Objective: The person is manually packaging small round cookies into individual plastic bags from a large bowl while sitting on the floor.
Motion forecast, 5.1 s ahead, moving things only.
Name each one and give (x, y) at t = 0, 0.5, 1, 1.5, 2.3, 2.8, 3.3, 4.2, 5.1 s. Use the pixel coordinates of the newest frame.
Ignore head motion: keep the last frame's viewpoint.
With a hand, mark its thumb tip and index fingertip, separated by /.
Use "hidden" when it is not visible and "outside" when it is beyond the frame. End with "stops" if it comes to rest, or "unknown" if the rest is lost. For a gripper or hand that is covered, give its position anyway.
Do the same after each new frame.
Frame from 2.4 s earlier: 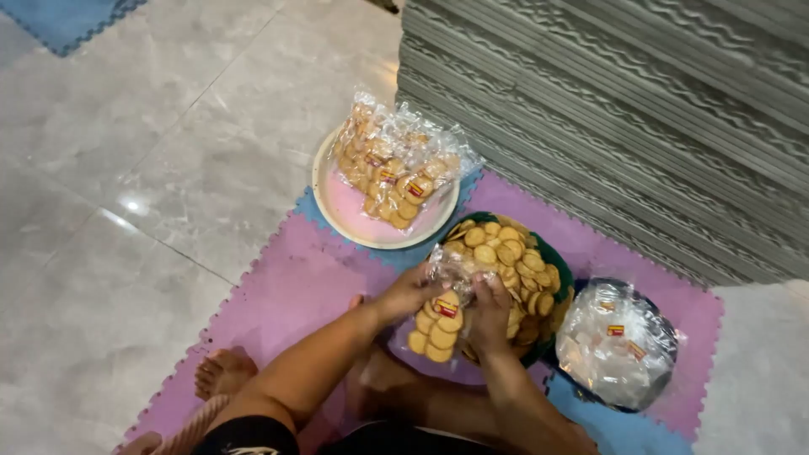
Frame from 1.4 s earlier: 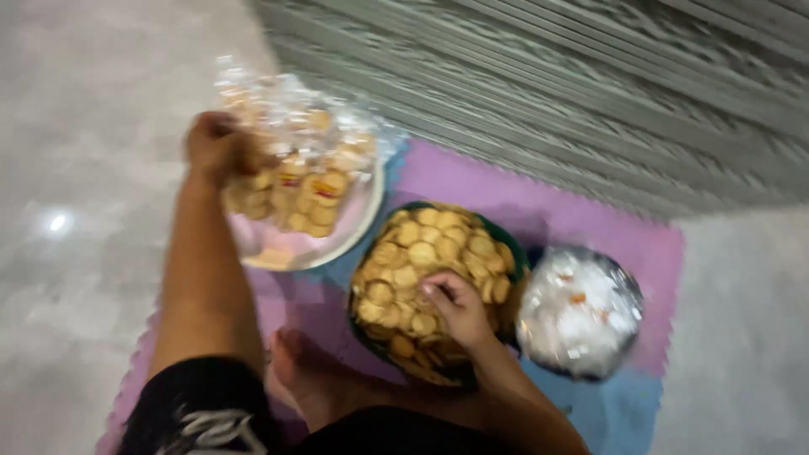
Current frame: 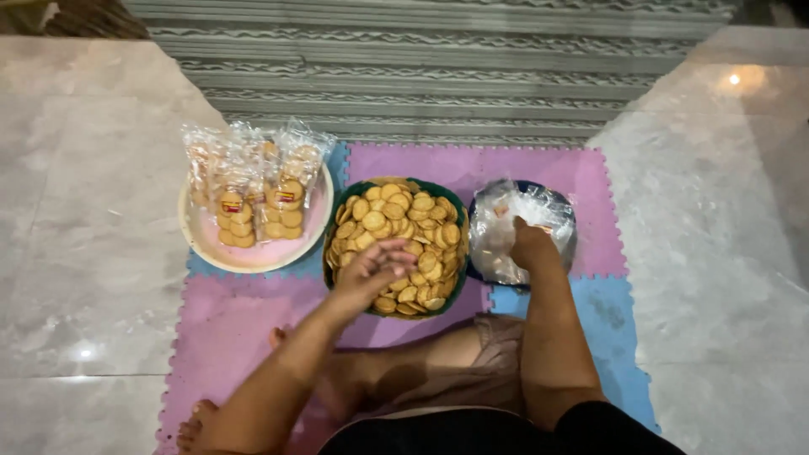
clear plastic bag with red and yellow label: (521, 225) (398, 222) (369, 249) (379, 313) (386, 299) (356, 301) (358, 303) (384, 315) (390, 299)
small round cookie: hidden hidden hidden hidden hidden hidden (419, 243) (393, 268) (392, 289)
left hand: (402, 270)/(404, 239) (366, 230)/(379, 213) (339, 225)/(370, 221) (381, 276)/(403, 274) (392, 286)/(408, 277) (334, 273)/(371, 264) (337, 275)/(367, 261) (374, 292)/(405, 290) (398, 302)/(395, 285)
right hand: (516, 246)/(521, 222) (412, 256)/(402, 229) (372, 309)/(361, 276) (400, 300)/(404, 291) (407, 300)/(408, 296) (417, 247)/(426, 243) (419, 248)/(421, 238) (407, 268)/(406, 268) (408, 230)/(402, 229)

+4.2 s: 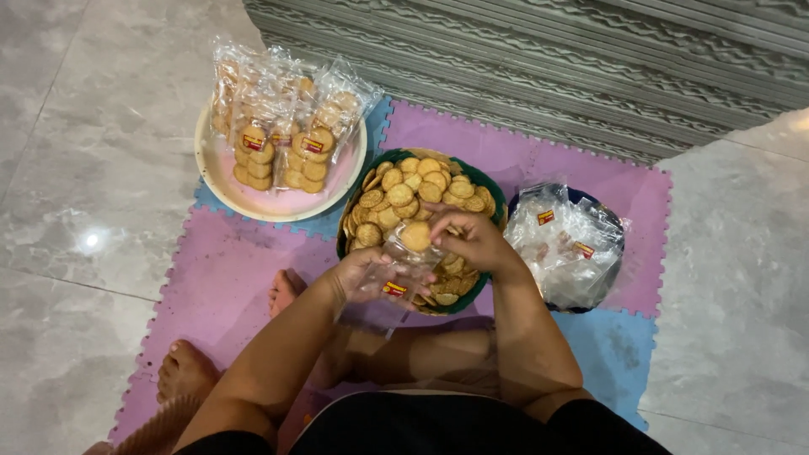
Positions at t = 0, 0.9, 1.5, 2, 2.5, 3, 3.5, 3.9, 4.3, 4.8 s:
clear plastic bag with red and yellow label: (393, 283) (403, 267) (395, 255) (388, 261) (390, 260) (387, 256) (386, 264) (370, 264) (358, 260) (381, 289)
small round cookie: (415, 236) (407, 258) (385, 253) (383, 252) (381, 251) (380, 247) (379, 259) (371, 249) (361, 240) (368, 288)
small round cookie: hidden hidden (433, 183) (431, 199) (428, 212) (411, 238) (408, 258) (402, 249) (391, 250) (391, 295)
left hand: (388, 257)/(421, 262) (410, 272)/(410, 254) (399, 271)/(395, 248) (394, 262)/(393, 241) (391, 264)/(396, 235) (386, 263)/(389, 231) (383, 279)/(393, 248) (379, 278)/(386, 246) (371, 263)/(380, 235) (386, 283)/(394, 271)
right hand: (430, 240)/(429, 240) (439, 200)/(434, 197) (430, 198)/(433, 175) (448, 194)/(446, 179) (442, 206)/(437, 193) (419, 230)/(414, 222) (411, 259)/(406, 246) (407, 254)/(408, 230) (399, 255)/(404, 229) (421, 238)/(414, 237)

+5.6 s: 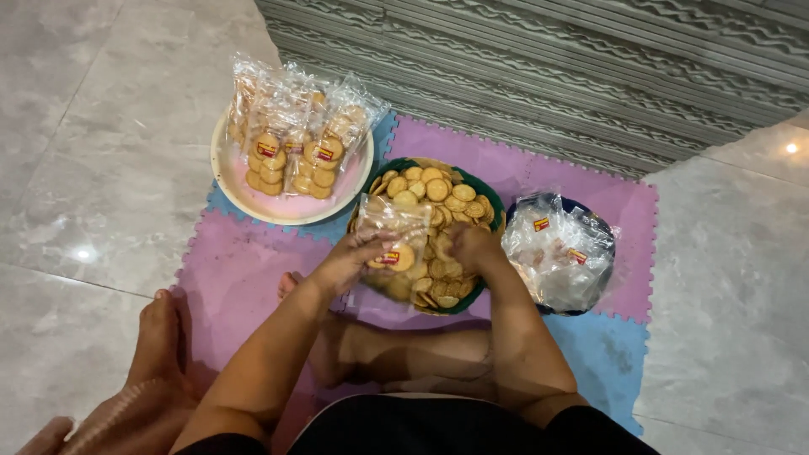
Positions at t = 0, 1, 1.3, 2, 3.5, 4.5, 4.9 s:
clear plastic bag with red and yellow label: (389, 253) (398, 266) (398, 269) (402, 273) (404, 278) (408, 250) (407, 227)
small round cookie: (399, 258) (402, 281) (400, 281) (413, 282) (403, 294) (392, 279) (381, 254)
small round cookie: (446, 244) (435, 227) (427, 243) (406, 258) (400, 271) (391, 250) (389, 226)
left hand: (389, 246)/(394, 236) (398, 284)/(410, 259) (394, 283)/(406, 257) (408, 286)/(413, 268) (419, 261)/(420, 252) (392, 271)/(397, 252) (370, 240)/(373, 233)
right hand: (447, 252)/(454, 254) (444, 230)/(449, 211) (433, 243)/(432, 220) (418, 260)/(421, 246) (426, 248)/(433, 257) (449, 221)/(447, 235) (452, 212)/(453, 214)

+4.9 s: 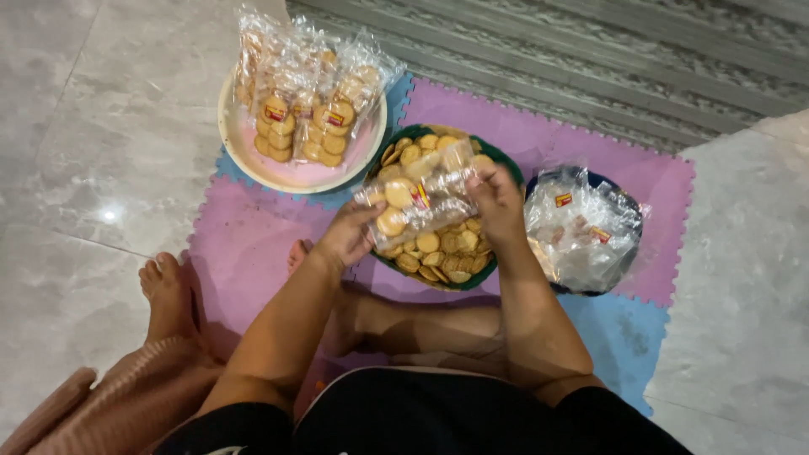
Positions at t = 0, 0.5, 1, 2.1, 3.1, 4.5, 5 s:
clear plastic bag with red and yellow label: (418, 195) (406, 184) (413, 188) (408, 198) (419, 208) (423, 212) (410, 176)
small round cookie: (391, 222) (375, 214) (382, 218) (375, 222) (387, 230) hidden hidden
small round cookie: (399, 193) (382, 181) (390, 186) (388, 192) (401, 198) (405, 196) (383, 169)
small round cookie: hidden hidden hidden (445, 200) (421, 219) (408, 224) (398, 196)
left hand: (380, 207)/(383, 200) (374, 200)/(374, 180) (385, 206)/(384, 182) (380, 214)/(375, 190) (399, 217)/(394, 198) (401, 215)/(398, 197) (381, 190)/(375, 174)
right hand: (467, 179)/(468, 182) (409, 253)/(417, 254) (410, 259)/(415, 258) (455, 199)/(454, 184) (446, 221)/(438, 203) (447, 239)/(431, 216) (478, 178)/(481, 174)

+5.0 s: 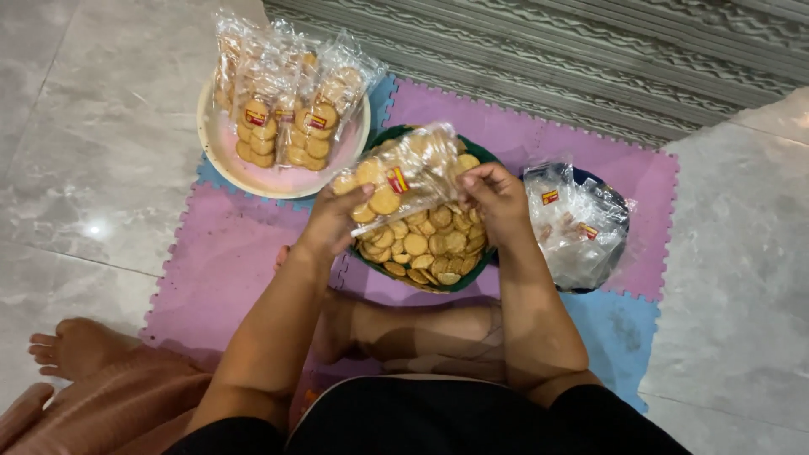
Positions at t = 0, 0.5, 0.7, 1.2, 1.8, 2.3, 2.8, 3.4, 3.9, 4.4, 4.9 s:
clear plastic bag with red and yellow label: (397, 179) (360, 167) (367, 172) (372, 181) (380, 191) (383, 199) (381, 201) (390, 210) (404, 215) (405, 234) (389, 209)
small round cookie: (370, 173) (337, 166) (341, 171) (347, 177) (357, 185) (360, 189) (360, 188) (368, 197) hidden hidden hidden
small round cookie: (386, 200) (355, 190) (358, 195) (361, 201) (367, 210) (371, 215) (370, 215) (375, 225) (395, 231) (405, 253) (386, 236)
small round cookie: hidden hidden hidden (450, 175) (452, 172) (445, 176) (428, 193) (401, 203) (407, 206) (405, 223) (379, 206)
left hand: (368, 194)/(362, 178) (332, 188)/(333, 175) (338, 190)/(336, 175) (343, 198)/(338, 182) (352, 203)/(348, 186) (360, 206)/(355, 189) (361, 206)/(357, 189) (366, 213)/(362, 198) (350, 186)/(380, 201) (396, 247)/(405, 232) (383, 227)/(388, 212)
right hand: (465, 180)/(467, 176) (423, 208)/(429, 176) (426, 210)/(429, 190) (455, 175)/(455, 165) (461, 172)/(467, 156) (453, 178)/(463, 164) (440, 193)/(445, 181) (453, 207)/(425, 199) (432, 219)/(424, 194) (428, 229)/(420, 209) (465, 175)/(465, 162)

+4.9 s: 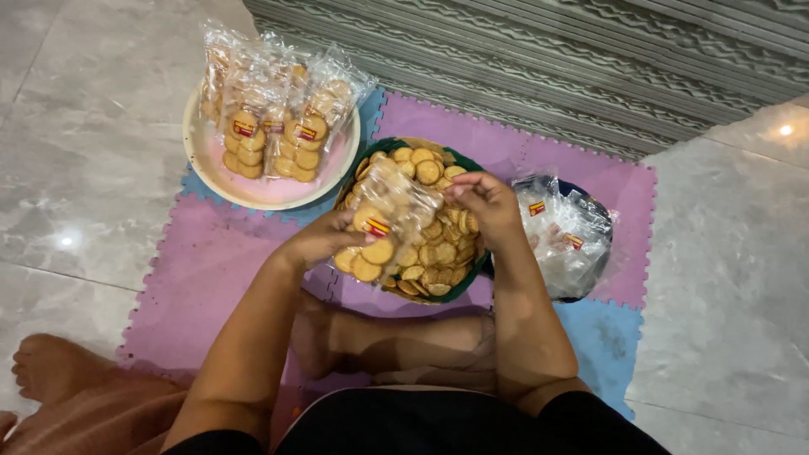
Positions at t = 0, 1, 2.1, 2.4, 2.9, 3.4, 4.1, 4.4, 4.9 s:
clear plastic bag with red and yellow label: (380, 224) (382, 223) (389, 235) (391, 237) (389, 236) (388, 242) (394, 242) stops
small round cookie: (378, 250) (379, 251) (381, 258) (387, 261) (381, 253) (379, 258) (389, 264) stops
small round cookie: (370, 221) (371, 222) (381, 232) (386, 230) (383, 231) (383, 237) (390, 235) stops
small round cookie: (455, 193) (454, 184) (424, 224) (418, 229) (413, 234) (411, 240) (413, 243) (409, 237) (402, 248)
left hand: (375, 242)/(380, 227) (373, 243)/(374, 230) (380, 256)/(386, 237) (381, 256)/(386, 242) (382, 249)/(387, 231) (380, 253)/(391, 229) (385, 252)/(396, 234) (385, 249)/(396, 229) (392, 255)/(400, 236)
right hand: (455, 190)/(455, 177) (461, 183)/(466, 173) (434, 215)/(420, 203) (421, 233)/(419, 207) (418, 242)/(419, 226) (423, 248)/(421, 237) (417, 243)/(417, 227) (414, 237)/(419, 221) (426, 250)/(415, 232)

